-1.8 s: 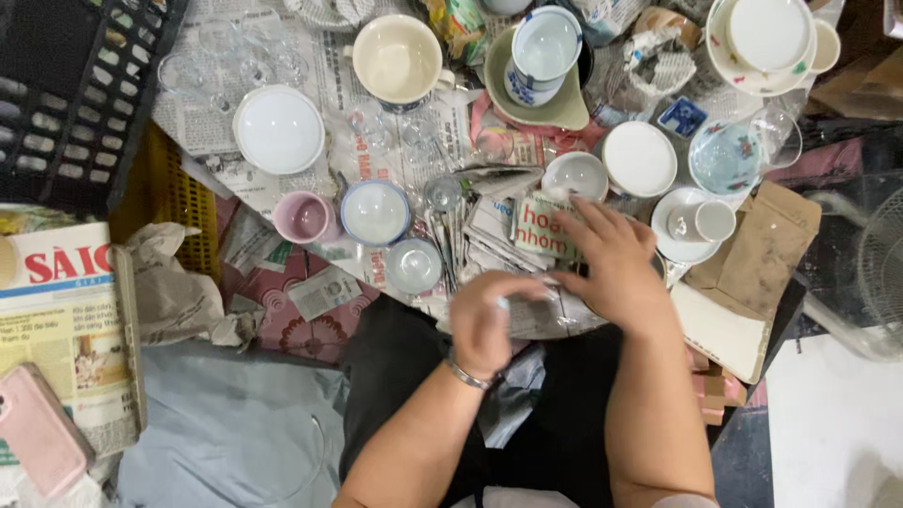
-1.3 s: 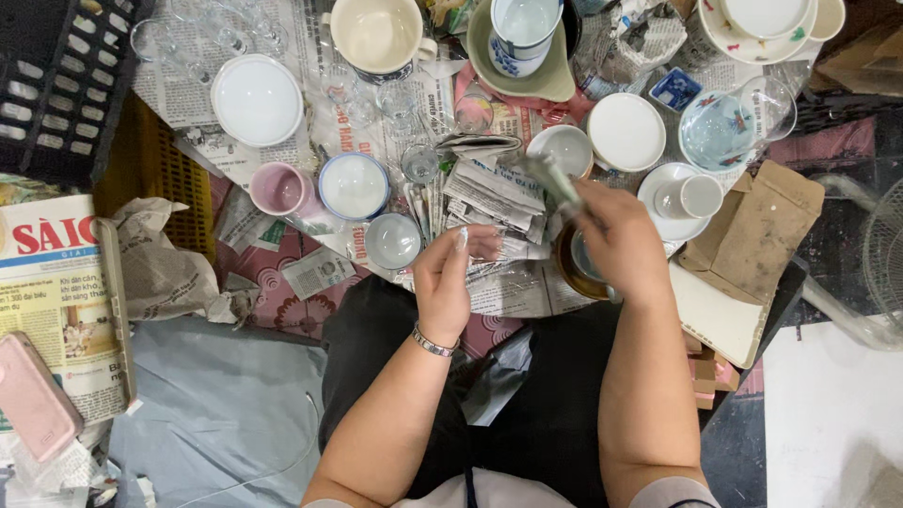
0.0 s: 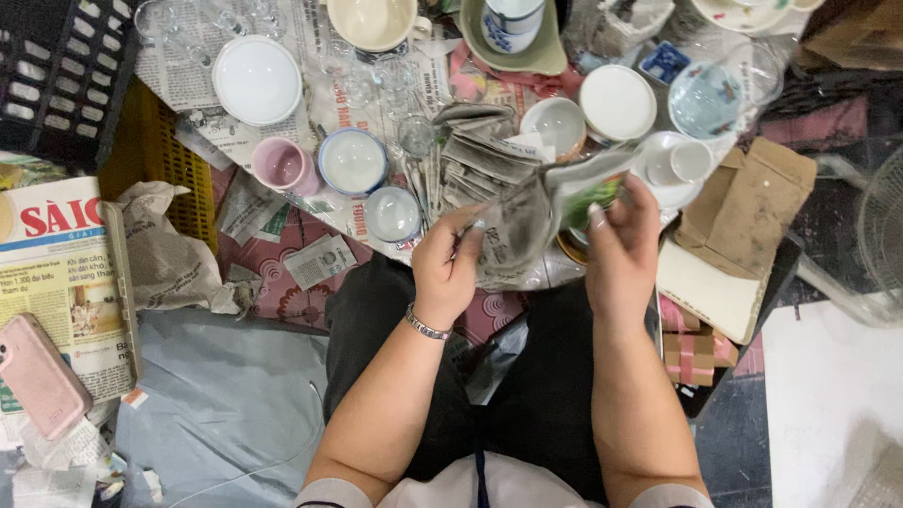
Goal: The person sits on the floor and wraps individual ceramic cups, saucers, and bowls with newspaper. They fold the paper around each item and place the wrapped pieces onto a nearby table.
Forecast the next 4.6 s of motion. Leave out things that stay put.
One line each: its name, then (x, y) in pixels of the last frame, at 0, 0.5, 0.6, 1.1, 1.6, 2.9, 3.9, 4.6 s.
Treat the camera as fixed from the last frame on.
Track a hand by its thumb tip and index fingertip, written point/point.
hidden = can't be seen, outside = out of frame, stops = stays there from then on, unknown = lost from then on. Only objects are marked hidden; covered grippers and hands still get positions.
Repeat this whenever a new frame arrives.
pink ceramic cup: (282, 165) (282, 165) (282, 165) (282, 165) (282, 165) (282, 165) (282, 165) (234, 185)
green newspaper sheet with red lettering: (547, 212) (595, 311) (598, 324) (617, 363) (593, 386) (581, 366) (548, 342) (532, 366)
left hand: (481, 227)/(479, 212) (507, 305)/(506, 297) (502, 315)/(505, 314) (538, 365)/(538, 356) (507, 326)/(503, 313) (580, 438)/(632, 363) (593, 441)/(619, 380) (590, 428)/(611, 366)
right hand: (597, 214)/(629, 174) (590, 351)/(593, 350) (592, 367)/(606, 358) (640, 355)/(662, 345) (684, 360)/(692, 351) (650, 415)/(662, 355) (357, 232)/(329, 202) (262, 209)/(220, 160)

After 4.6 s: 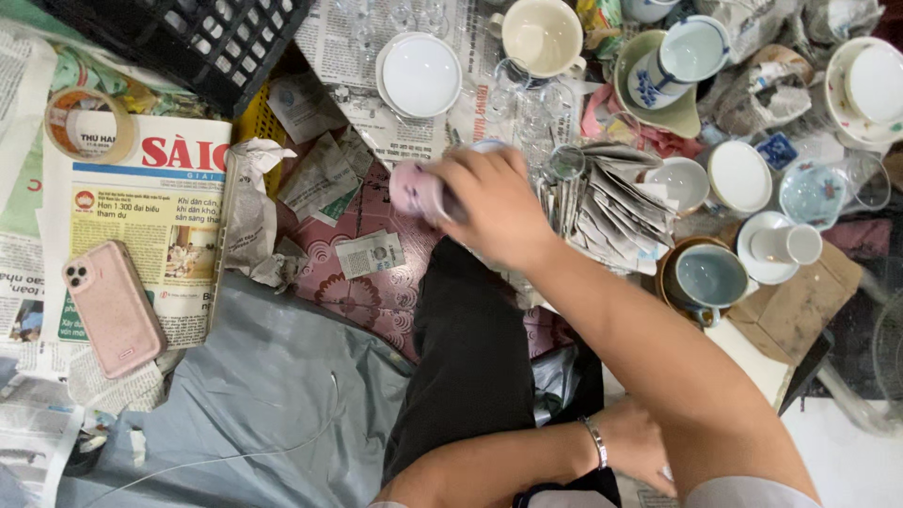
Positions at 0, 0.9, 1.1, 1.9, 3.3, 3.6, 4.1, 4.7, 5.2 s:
pink ceramic cup: (419, 192) (690, 488) (682, 484) hidden hidden hidden hidden hidden hidden
green newspaper sheet with red lettering: (628, 423) (688, 422) (691, 433) (696, 474) (685, 432) (690, 460) (683, 464) (681, 481) (680, 476)
left hand: (675, 496)/(703, 439) (661, 469)/(730, 424) (669, 475)/(730, 452) outside/(716, 505) (689, 471)/(689, 449) outside/(689, 482) outside/(667, 454) outside/(678, 463) (644, 496)/(693, 435)
right hand: (438, 221)/(433, 170) outside/(721, 480) outside/(714, 479) outside/(710, 472) (685, 494)/(712, 465) outside/(700, 477) outside/(707, 489) outside/(693, 464) (676, 500)/(704, 470)

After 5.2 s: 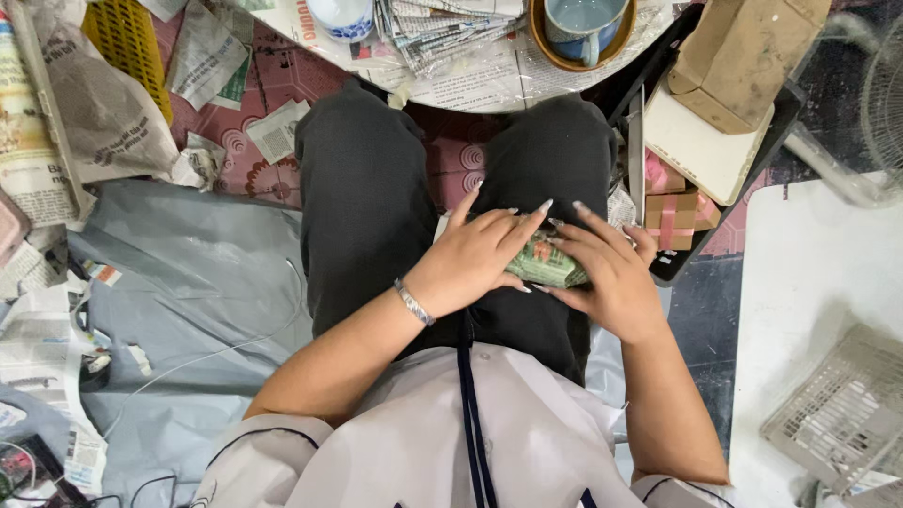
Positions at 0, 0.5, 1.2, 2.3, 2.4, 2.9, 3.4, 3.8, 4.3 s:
green newspaper sheet with red lettering: (543, 260) (533, 252) (531, 290) (526, 256) (520, 255) (502, 233) (528, 251) (546, 249) (567, 245)
left hand: (514, 292)/(543, 209) (516, 260)/(541, 216) (533, 344)/(538, 268) (534, 294)/(502, 223) (534, 289)/(504, 225) (514, 248)/(529, 206) (557, 256)/(577, 244) (523, 320)/(500, 254) (543, 258)/(565, 232)
right hand: (551, 289)/(562, 244) (553, 259)/(567, 228) (553, 346)/(579, 309) (513, 317)/(530, 306) (512, 289)/(550, 265) (532, 283)/(534, 260) (544, 257)/(561, 199) (536, 268)/(548, 217) (535, 272)/(566, 213)

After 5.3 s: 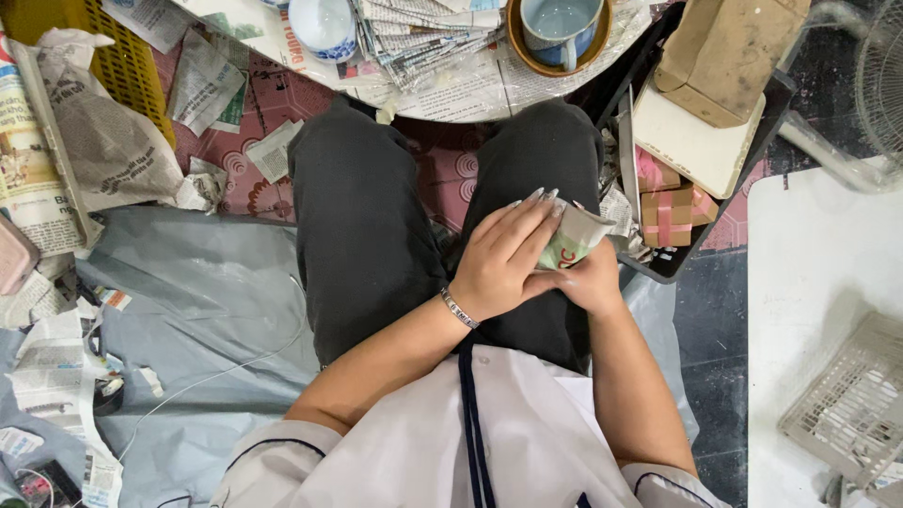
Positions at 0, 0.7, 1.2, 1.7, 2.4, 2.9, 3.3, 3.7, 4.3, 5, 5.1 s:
green newspaper sheet with red lettering: (570, 237) (550, 245) (546, 250) (539, 237) (577, 246) (529, 264) (504, 228) (428, 124) outside outside outside
left hand: (570, 274)/(555, 214) (564, 273)/(560, 206) (546, 276)/(558, 208) (534, 222)/(539, 185) (470, 245)/(480, 206) (548, 292)/(542, 236) (520, 261)/(507, 176) (449, 188)/(352, 100) (429, 123)/(420, 78) (439, 119)/(439, 83) (443, 120)/(442, 89)
right hand: (536, 269)/(552, 223) (558, 279)/(558, 238) (556, 276)/(546, 254) (526, 268)/(551, 192) (584, 231)/(584, 217) (562, 222)/(530, 201) (566, 171)/(525, 177) (425, 105)/(427, 62) outside outside outside

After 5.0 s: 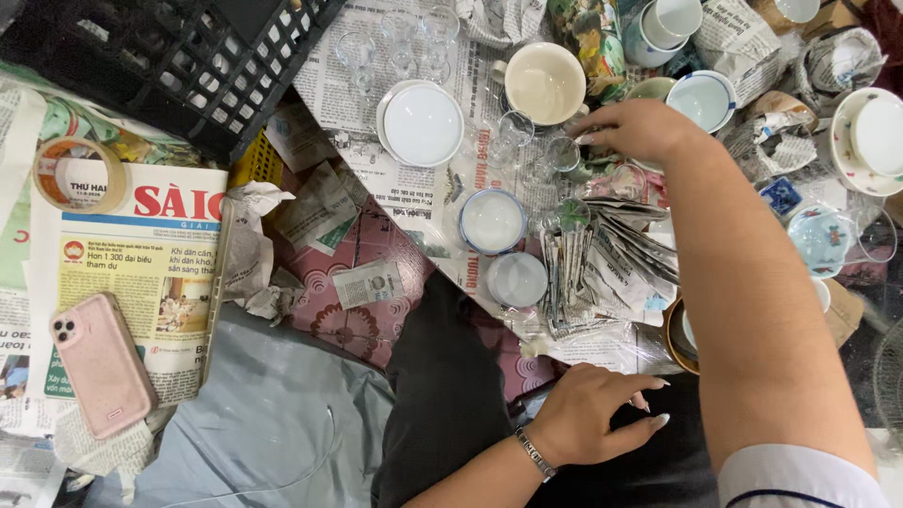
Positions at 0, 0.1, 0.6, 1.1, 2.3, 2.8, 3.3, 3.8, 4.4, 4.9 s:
newspaper sheet with blue headline: hidden hidden hidden hidden (687, 234) (664, 430) (653, 480) (647, 484) (673, 494) (692, 492)
left hand: (657, 428)/(657, 390) (658, 428)/(656, 393) (659, 429)/(656, 397) (659, 421)/(662, 390) (626, 390)/(628, 368) (632, 429)/(627, 416) (589, 419)/(578, 435) outside/(665, 506) (616, 478)/(611, 471) (611, 454)/(614, 447)
right hand: (587, 145)/(574, 131) (592, 139)/(581, 119) (605, 156)/(597, 113) (597, 159)/(599, 99) (723, 279)/(738, 276) (665, 455)/(712, 437) outside outside outside outside

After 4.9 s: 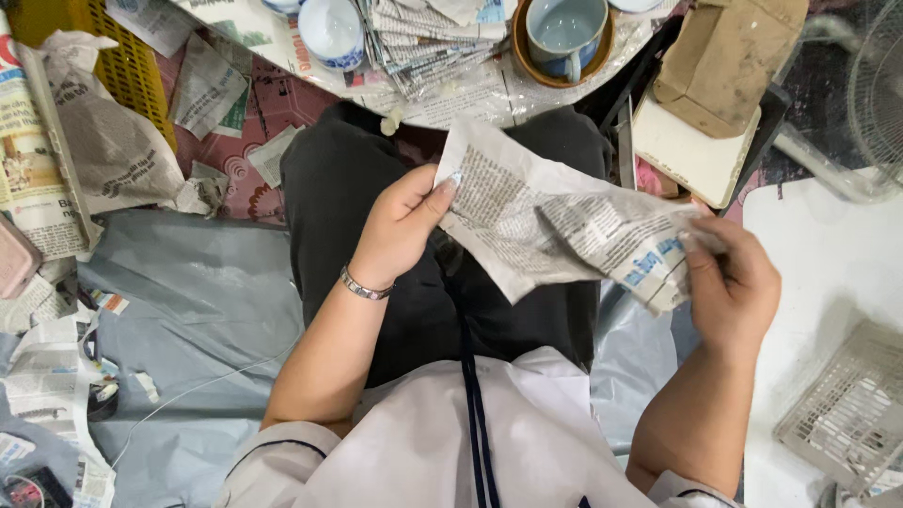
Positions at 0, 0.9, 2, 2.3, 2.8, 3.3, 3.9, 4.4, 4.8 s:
newspaper sheet with blue headline: (564, 219) (560, 215) (565, 235) (575, 260) (577, 260) (536, 290) (540, 278) (552, 259) (557, 260)
left hand: (452, 191)/(464, 192) (566, 306)/(531, 302) (579, 302)/(602, 270) (603, 313)/(613, 298) (583, 320)/(600, 250) (523, 262)/(526, 235) outside outside/(200, 5) outside
right hand: (685, 240)/(697, 226) (674, 247)/(682, 223) (601, 333)/(602, 321) (596, 343)/(595, 328) (616, 257)/(646, 216) (556, 276)/(601, 213) (548, 269)/(603, 212) (553, 270)/(585, 219) (557, 266)/(603, 211)

